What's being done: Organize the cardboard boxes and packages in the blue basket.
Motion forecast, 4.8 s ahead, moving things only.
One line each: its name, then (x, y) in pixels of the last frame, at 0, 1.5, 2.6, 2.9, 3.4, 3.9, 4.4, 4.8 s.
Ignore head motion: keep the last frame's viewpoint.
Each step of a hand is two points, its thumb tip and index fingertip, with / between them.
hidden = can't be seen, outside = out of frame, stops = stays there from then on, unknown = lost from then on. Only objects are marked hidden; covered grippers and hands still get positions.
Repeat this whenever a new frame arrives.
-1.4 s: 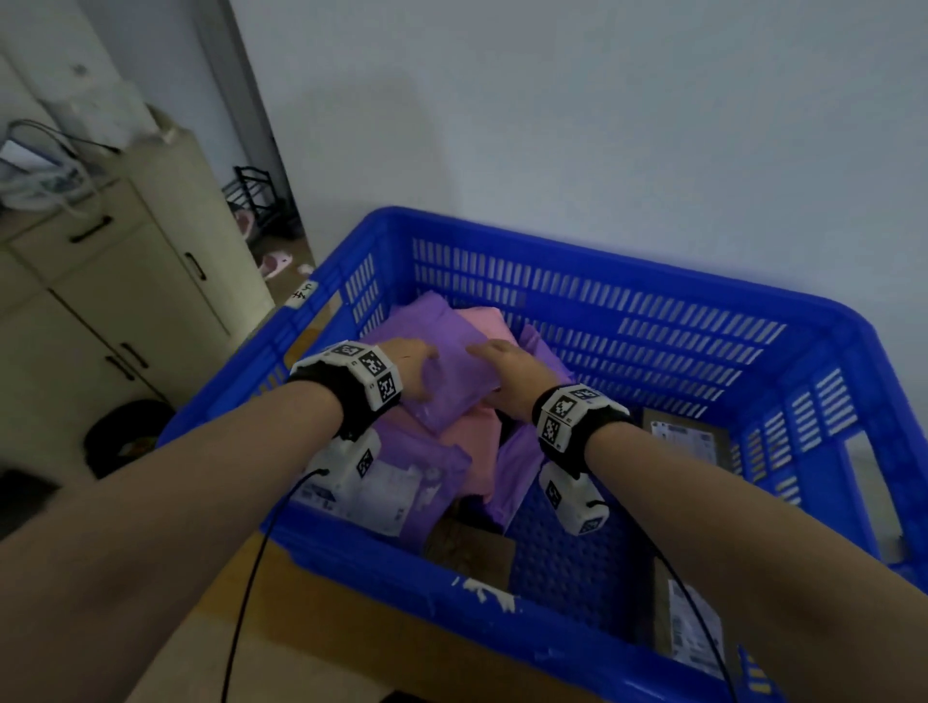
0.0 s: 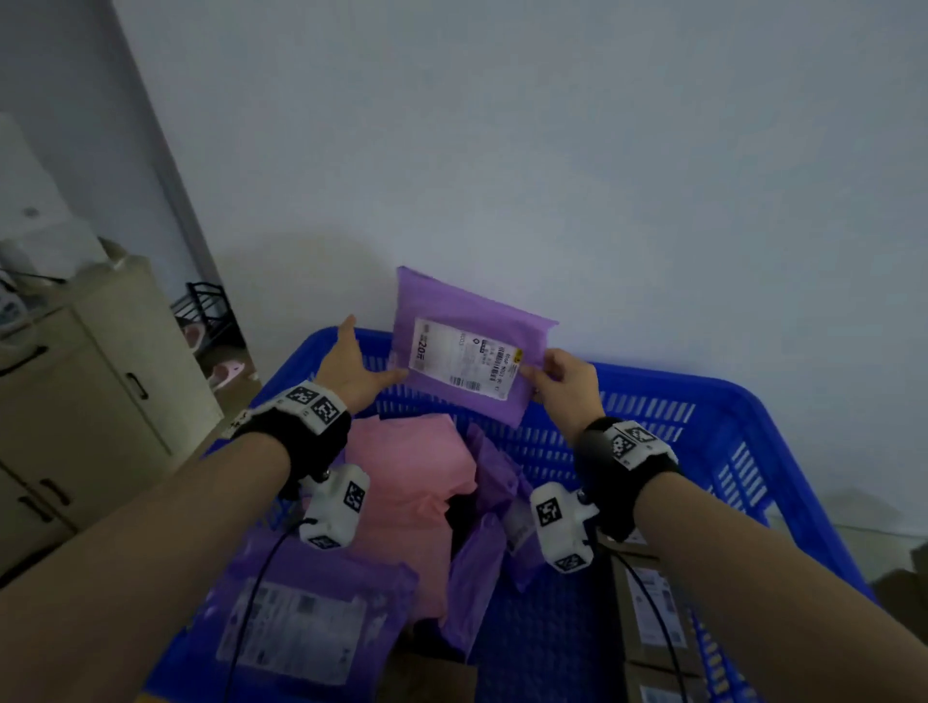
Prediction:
purple mailer bag with white label: (467, 348) (534, 381) (562, 624) (562, 656) (548, 654) (549, 669) (548, 698) (546, 699)
left hand: (408, 370)/(354, 319) (498, 370)/(496, 348) (506, 598)/(510, 589) (509, 625)/(506, 618) (504, 632)/(501, 629) (528, 626)/(551, 611) (535, 642)/(546, 644) (520, 504)/(530, 491)
right hand: (523, 368)/(527, 373) (601, 361)/(628, 331) (623, 635)/(615, 616) (625, 661)/(607, 639) (601, 618)/(616, 610) (588, 653)/(555, 592) (577, 650)/(565, 619) (543, 508)/(561, 489)

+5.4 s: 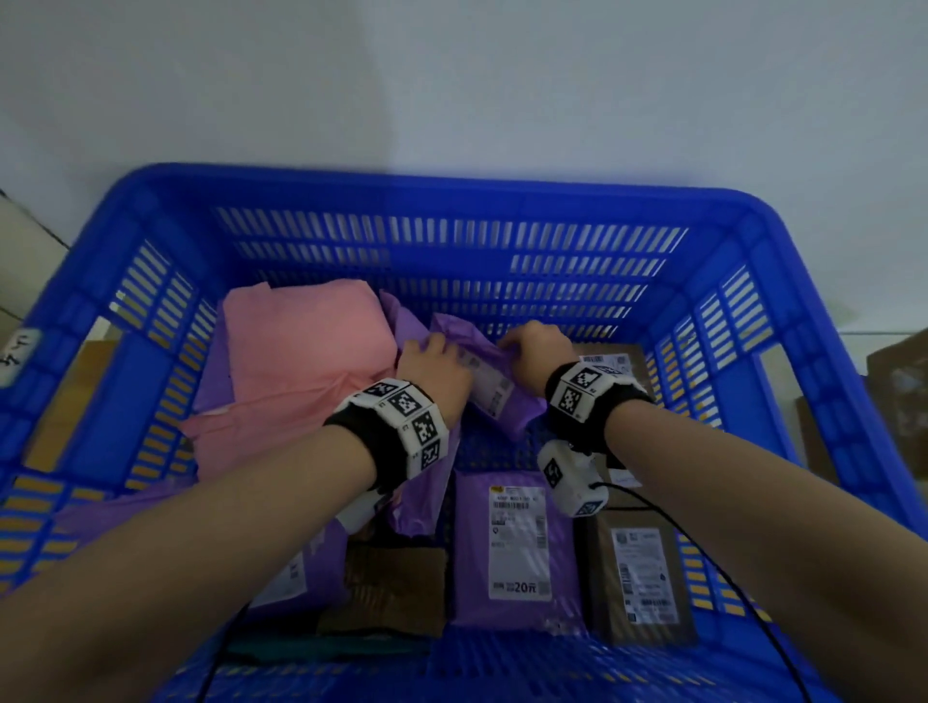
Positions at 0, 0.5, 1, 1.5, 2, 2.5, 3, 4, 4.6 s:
small purple mailer bag with white label: (490, 380) (556, 334) (606, 277) (557, 380) (530, 412) (519, 396) (513, 402) (505, 475) (505, 475)
purple mailer bag with barcode label: (268, 568) (268, 568) (268, 568) (268, 568) (268, 568) (268, 568) (268, 568) (268, 568) (251, 544)
left hand: (454, 376)/(458, 365) (490, 379)/(481, 349) (545, 316)/(538, 299) (505, 396)/(499, 388) (492, 436)/(473, 401) (528, 472)/(525, 414) (506, 479)/(514, 446) (224, 498)/(255, 448) (213, 467)/(229, 439)
right hand: (513, 354)/(497, 347) (605, 328)/(588, 305) (666, 306)/(664, 275) (571, 410)/(598, 342) (526, 459)/(528, 392) (529, 455)/(526, 400) (520, 474)/(526, 463) (301, 500)/(290, 434) (306, 474)/(290, 459)

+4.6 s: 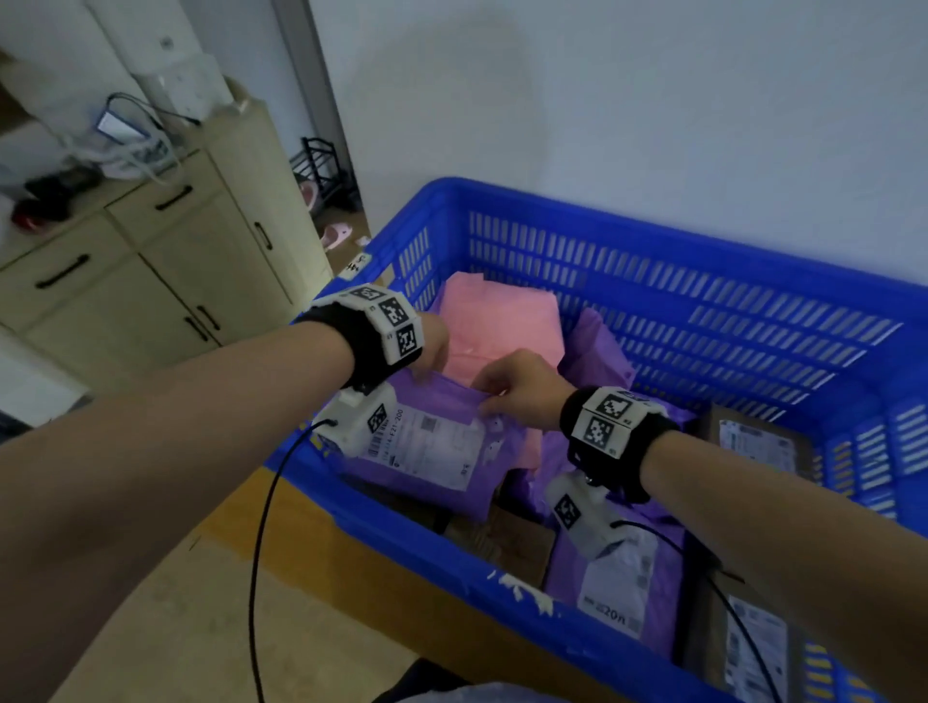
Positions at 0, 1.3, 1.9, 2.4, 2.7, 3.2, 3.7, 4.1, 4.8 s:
purple mailer bag with barcode label: (432, 442) (730, 351) (675, 450) (656, 437) (654, 436) (648, 440) stops
left hand: (425, 380)/(434, 369) (653, 361)/(655, 318) (614, 449)/(612, 426) (606, 446)/(612, 432) (632, 482)/(632, 445) (631, 472)/(628, 452) (599, 360)/(615, 358) (580, 350)/(605, 345) (612, 334)/(607, 332)
right hand: (481, 411)/(472, 397) (773, 409)/(788, 389) (694, 500)/(703, 452) (662, 481)/(673, 439) (664, 481)/(672, 445) (658, 491)/(669, 476) (635, 394)/(662, 367) (593, 378)/(616, 369) (621, 356)/(626, 355)

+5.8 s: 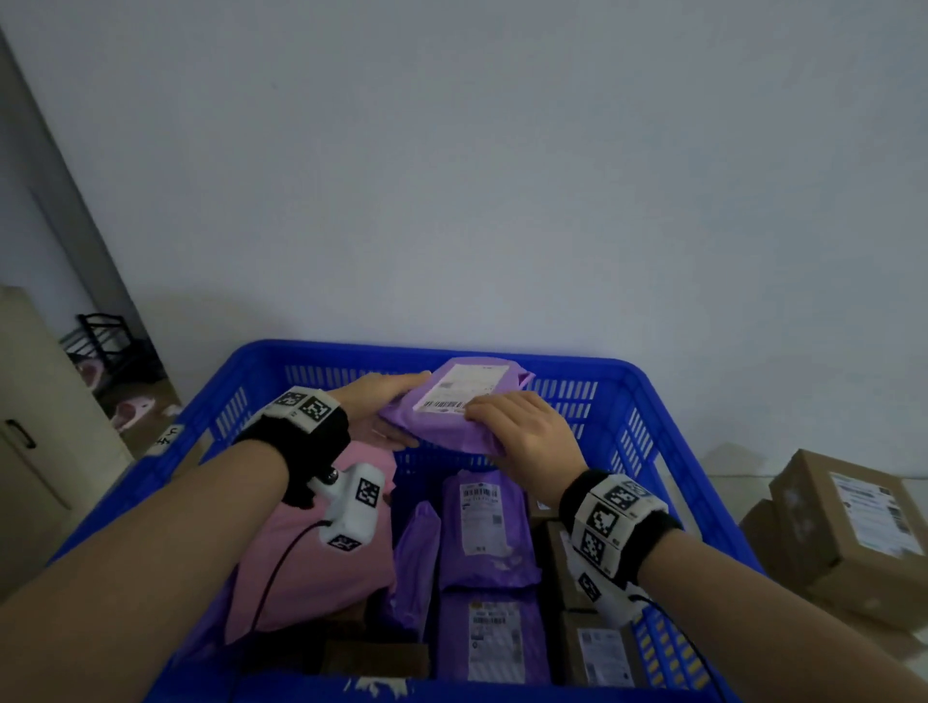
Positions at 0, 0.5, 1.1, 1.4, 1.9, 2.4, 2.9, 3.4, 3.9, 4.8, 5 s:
purple mailer bag with barcode label: (457, 400) (454, 396) (438, 424) (444, 431) (480, 422) (496, 507) (504, 602) (504, 643) (497, 650) stops
left hand: (432, 374)/(433, 410) (427, 413)/(417, 398) (405, 398)/(418, 401) (419, 406)/(427, 409) (447, 421)/(423, 398) (457, 491)/(448, 458) (460, 564)/(457, 550) (465, 617)/(461, 619) (426, 537)/(440, 527) (371, 536)/(390, 526) (369, 538)/(393, 525)
right hand: (481, 438)/(470, 419) (465, 482)/(465, 416) (467, 406)/(452, 392) (467, 428)/(455, 400) (506, 437)/(515, 406) (524, 521)/(522, 490) (541, 615)/(527, 597) (528, 589)/(512, 575) (489, 563)/(465, 535) (423, 557)/(431, 579) (437, 541)/(436, 563)

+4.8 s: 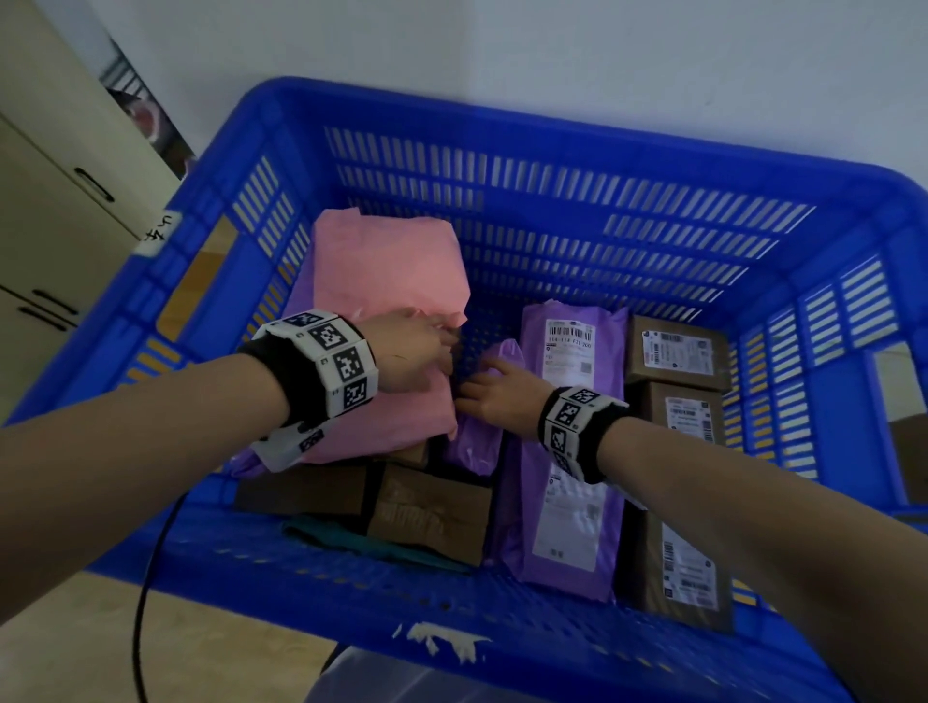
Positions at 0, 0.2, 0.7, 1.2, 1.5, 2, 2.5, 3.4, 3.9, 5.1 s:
narrow purple mailer bag with barcode label: (483, 413) (490, 405) (562, 296) (618, 256) (623, 287) (603, 360) (602, 375) (604, 360) stops
small brown cardboard box: (431, 513) (431, 513) (431, 513) (431, 513) (431, 513) (431, 513) (431, 513) (431, 513) (431, 513) (457, 496)
left hand: (436, 380)/(460, 367) (434, 382)/(463, 367) (458, 319)/(488, 270) (579, 267)/(570, 220) (590, 305)/(582, 253) (570, 374)/(574, 341) (566, 400)/(584, 371) (451, 403)/(479, 379) (415, 439)/(451, 438) (423, 510)/(456, 447)
right hand: (496, 408)/(501, 426) (515, 395)/(508, 412) (595, 339)/(604, 289) (647, 277)/(657, 255) (658, 310)/(674, 302) (628, 401)/(625, 367) (613, 404)/(628, 371) (472, 475)/(469, 432) (475, 543)/(441, 500) (492, 514)/(487, 444)

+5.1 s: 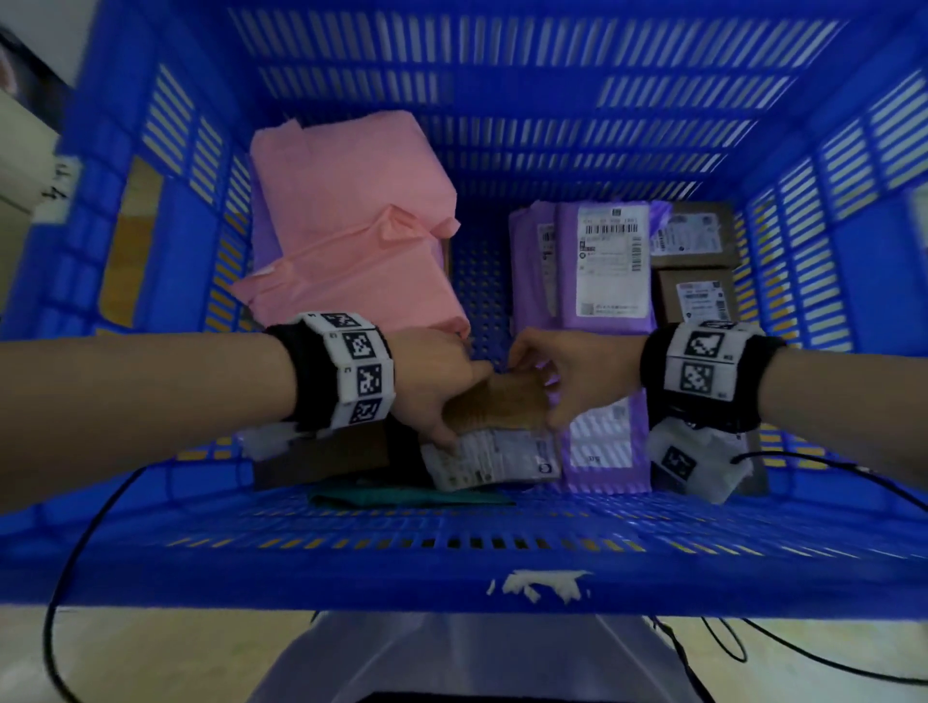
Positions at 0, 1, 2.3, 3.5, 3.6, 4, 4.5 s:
small brown cardboard box: (493, 429) (553, 214) (514, 220) (488, 227) (490, 222) (481, 255) (481, 255)
left hand: (459, 449)/(476, 379) (521, 232)/(514, 188) (488, 257)/(474, 230) (506, 267)/(500, 241) (508, 249)/(512, 227) (405, 270)/(425, 228) (344, 376)/(373, 287)
right hand: (534, 439)/(509, 370) (582, 177)/(587, 54) (527, 267)/(522, 234) (514, 264)/(512, 253) (520, 252)/(516, 247) (471, 256)/(456, 218) (462, 342)/(401, 299)

